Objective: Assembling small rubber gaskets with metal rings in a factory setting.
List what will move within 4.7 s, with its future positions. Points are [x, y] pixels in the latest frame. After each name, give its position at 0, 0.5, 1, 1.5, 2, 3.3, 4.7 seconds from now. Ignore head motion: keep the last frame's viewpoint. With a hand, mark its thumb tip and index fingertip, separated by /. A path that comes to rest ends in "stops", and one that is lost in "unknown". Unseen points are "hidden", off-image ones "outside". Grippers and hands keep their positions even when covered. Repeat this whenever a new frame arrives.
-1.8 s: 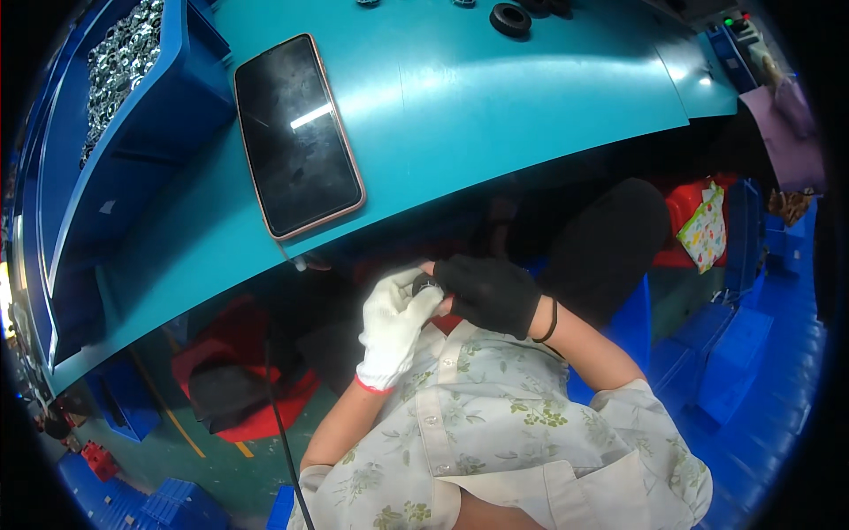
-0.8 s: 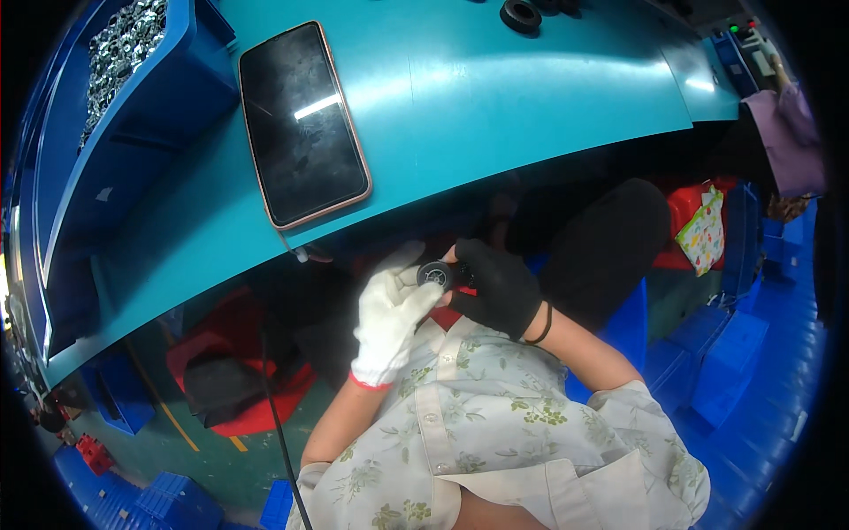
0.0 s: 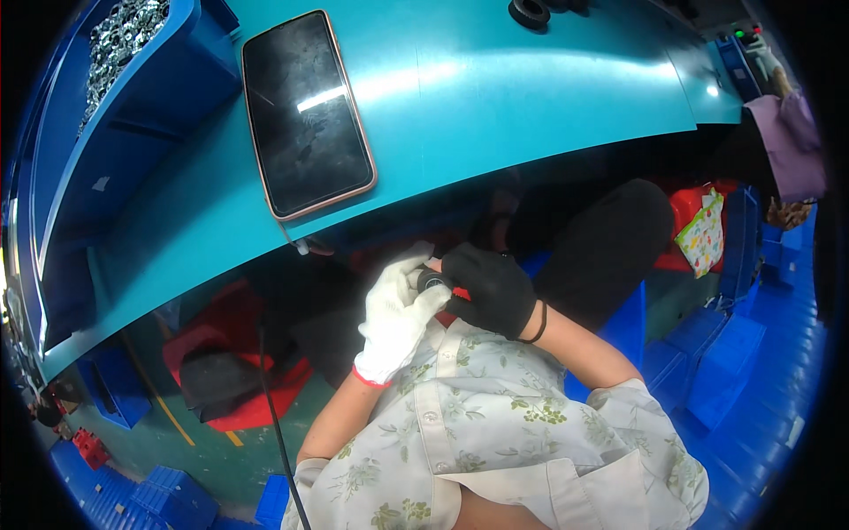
black rubber gasket: [432, 282] [446, 269] hidden hidden hidden hidden hidden
shiny metal ring: [434, 284] [446, 269] hidden hidden hidden hidden hidden
black rubber gasket: [529, 12] [529, 12] [529, 12] [538, 86] [503, 246] [445, 276] hidden
left hand: [445, 290]/[432, 256] [416, 280]/[417, 259] [425, 268]/[424, 254] [449, 268]/[441, 249] [447, 289]/[445, 265] [441, 285]/[442, 254] [446, 277]/[453, 261]
right hand: [444, 299]/[440, 273] [452, 298]/[447, 256] [552, 153]/[555, 143] [570, 88]/[533, 95] [526, 238]/[494, 247] outside [463, 293]/[457, 273]

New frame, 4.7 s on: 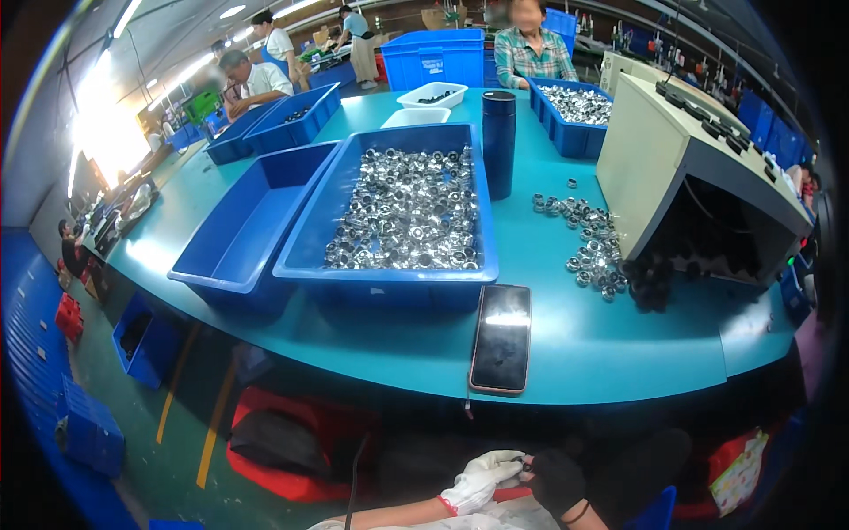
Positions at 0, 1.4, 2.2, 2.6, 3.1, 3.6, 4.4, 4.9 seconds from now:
black rubber gasket: hidden [510, 446] [504, 460] [502, 464] [515, 458] [512, 454] [526, 459] [520, 465]
shiny metal ring: hidden [519, 451] [507, 466] [504, 465] [515, 459] [513, 457] [525, 461] [520, 469]
left hand: [521, 463]/[528, 458] [510, 449]/[518, 445] [501, 477]/[504, 455] [500, 472]/[503, 459] [504, 466]/[508, 470] [509, 460]/[514, 450] [518, 468]/[529, 455] [515, 480]/[527, 453]
right hand: [527, 476]/[531, 461] [518, 464]/[525, 448] [516, 473]/[517, 457] [508, 475]/[512, 463] [513, 473]/[516, 453] [506, 477]/[519, 466] [516, 481]/[534, 458] [523, 484]/[528, 459]

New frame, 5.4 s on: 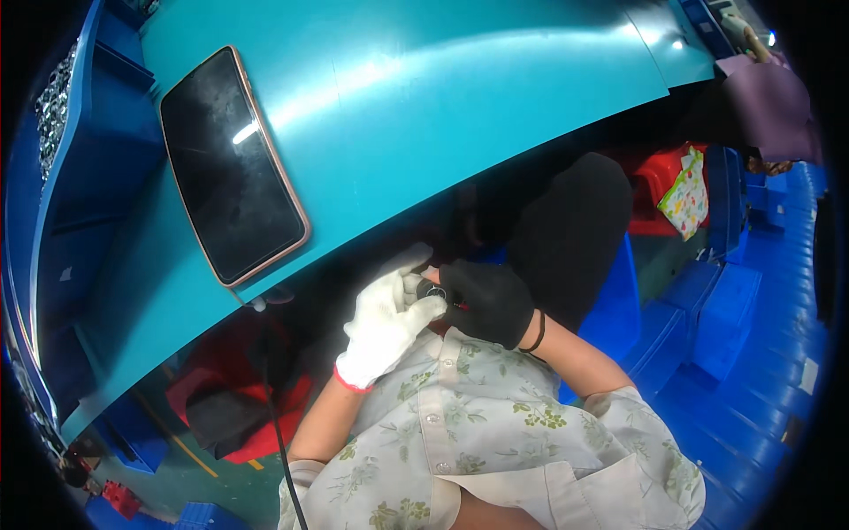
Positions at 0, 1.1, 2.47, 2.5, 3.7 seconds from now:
black rubber gasket: hidden hidden [490, 121] [491, 166] [438, 273]
left hand: [439, 308]/[427, 261] [436, 308]/[423, 260] [422, 266]/[416, 243] [421, 265]/[417, 244] [421, 287]/[423, 259]
right hand: [440, 307]/[432, 282] [458, 260]/[435, 298] [518, 141]/[483, 84] [530, 186]/[477, 126] [445, 302]/[442, 250]

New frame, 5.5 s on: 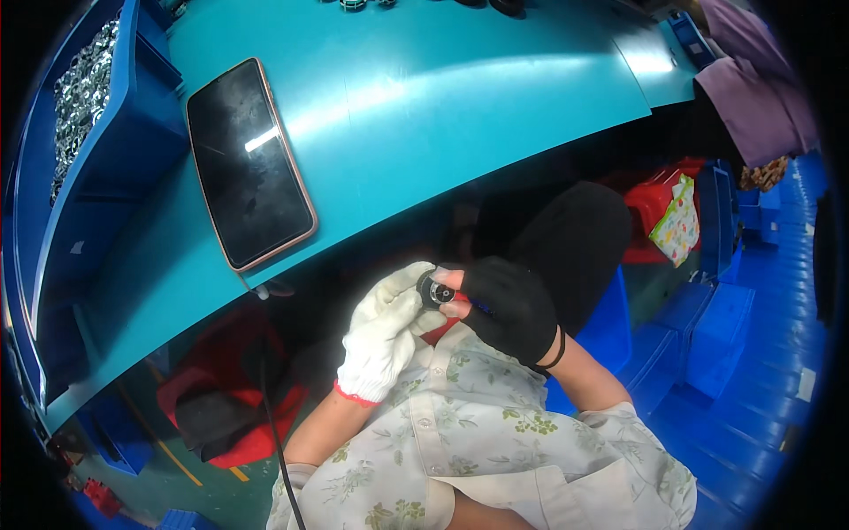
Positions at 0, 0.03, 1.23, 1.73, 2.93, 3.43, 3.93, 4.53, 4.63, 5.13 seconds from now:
black rubber gasket: [430, 288] [429, 288] [410, 292] [410, 288] [425, 294] [423, 291] [414, 294] hidden hidden hidden
shiny metal ring: [442, 293] [441, 293] hidden [407, 287] [423, 294] [423, 292] hidden hidden hidden hidden
black rubber gasket: [507, 5] [507, 5] [507, 5] [507, 5] [507, 5] [507, 5] [507, 5] [507, 5] [507, 5] [501, 128]
left hand: [416, 295]/[433, 269] [415, 296]/[432, 270] [417, 301]/[412, 274] [412, 295]/[423, 279] [400, 306]/[398, 289] [418, 307]/[418, 277] [416, 309]/[411, 281] [373, 243]/[361, 232] [383, 245]/[372, 231] [410, 283]/[406, 259]
right hand: [456, 304]/[446, 277] [454, 305]/[443, 277] [427, 310]/[423, 284] [427, 311]/[418, 270] [425, 318]/[420, 280] [440, 286]/[424, 281] [429, 295]/[415, 287] [507, 207]/[498, 179] [531, 87]/[525, 67] [520, 148]/[508, 133]

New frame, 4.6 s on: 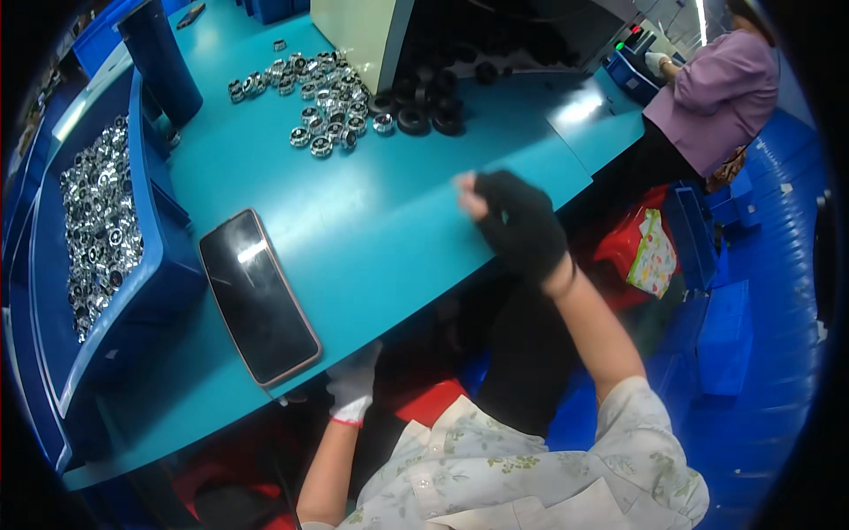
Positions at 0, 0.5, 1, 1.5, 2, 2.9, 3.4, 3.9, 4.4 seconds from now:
black rubber gasket: [447, 122] [448, 252] [432, 387] [412, 396] [405, 392] [393, 384] [395, 389] [396, 388] [403, 402]
shiny metal ring: [348, 139] [348, 139] [348, 139] [348, 139] [348, 139] [393, 202] [408, 392] [414, 394] [419, 395]
left hand: [375, 349]/[364, 337] [403, 380]/[396, 360] [399, 398]/[395, 378] [399, 405]/[396, 383] [418, 419]/[421, 392] [388, 388]/[391, 367] [401, 393]/[406, 368] [414, 396]/[404, 369] [429, 393]/[400, 360]
right hand: [472, 204]/[466, 186] [468, 262]/[458, 250] [453, 366]/[429, 381] [426, 417]/[420, 373] [432, 409]/[419, 374] [402, 215]/[392, 193] [418, 400]/[401, 379] [427, 404]/[407, 384] [428, 395]/[417, 367]

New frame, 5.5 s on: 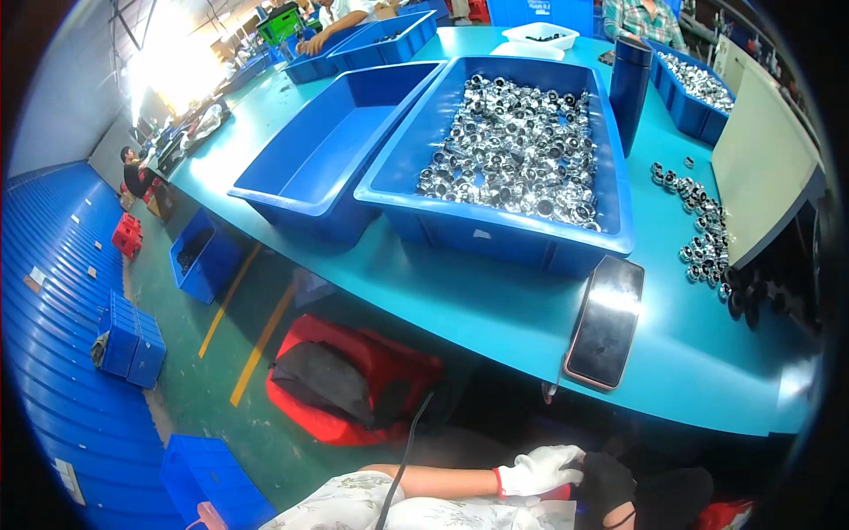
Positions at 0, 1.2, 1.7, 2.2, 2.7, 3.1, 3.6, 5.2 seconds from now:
black rubber gasket: hidden [583, 444] [575, 451] [565, 455] [569, 459] [571, 463] [578, 457] hidden
shiny metal ring: hidden [583, 444] [575, 453] [566, 458] [570, 461] [571, 464] [578, 457] hidden
black rubber gasket: [734, 303] [734, 303] hidden hidden hidden hidden hidden [730, 336]
left hand: [584, 472]/[586, 461] [576, 448]/[581, 447] [577, 459]/[582, 451] [561, 463]/[568, 454] [570, 466]/[573, 457] [570, 472]/[575, 451] [569, 465]/[575, 448] [571, 450]/[583, 430]
right hand: [581, 479]/[590, 466] [589, 458]/[594, 437] [566, 474]/[584, 446] [567, 474]/[582, 448] [563, 479]/[581, 456] [563, 478]/[582, 458] [567, 471]/[588, 450] [724, 354]/[732, 343]

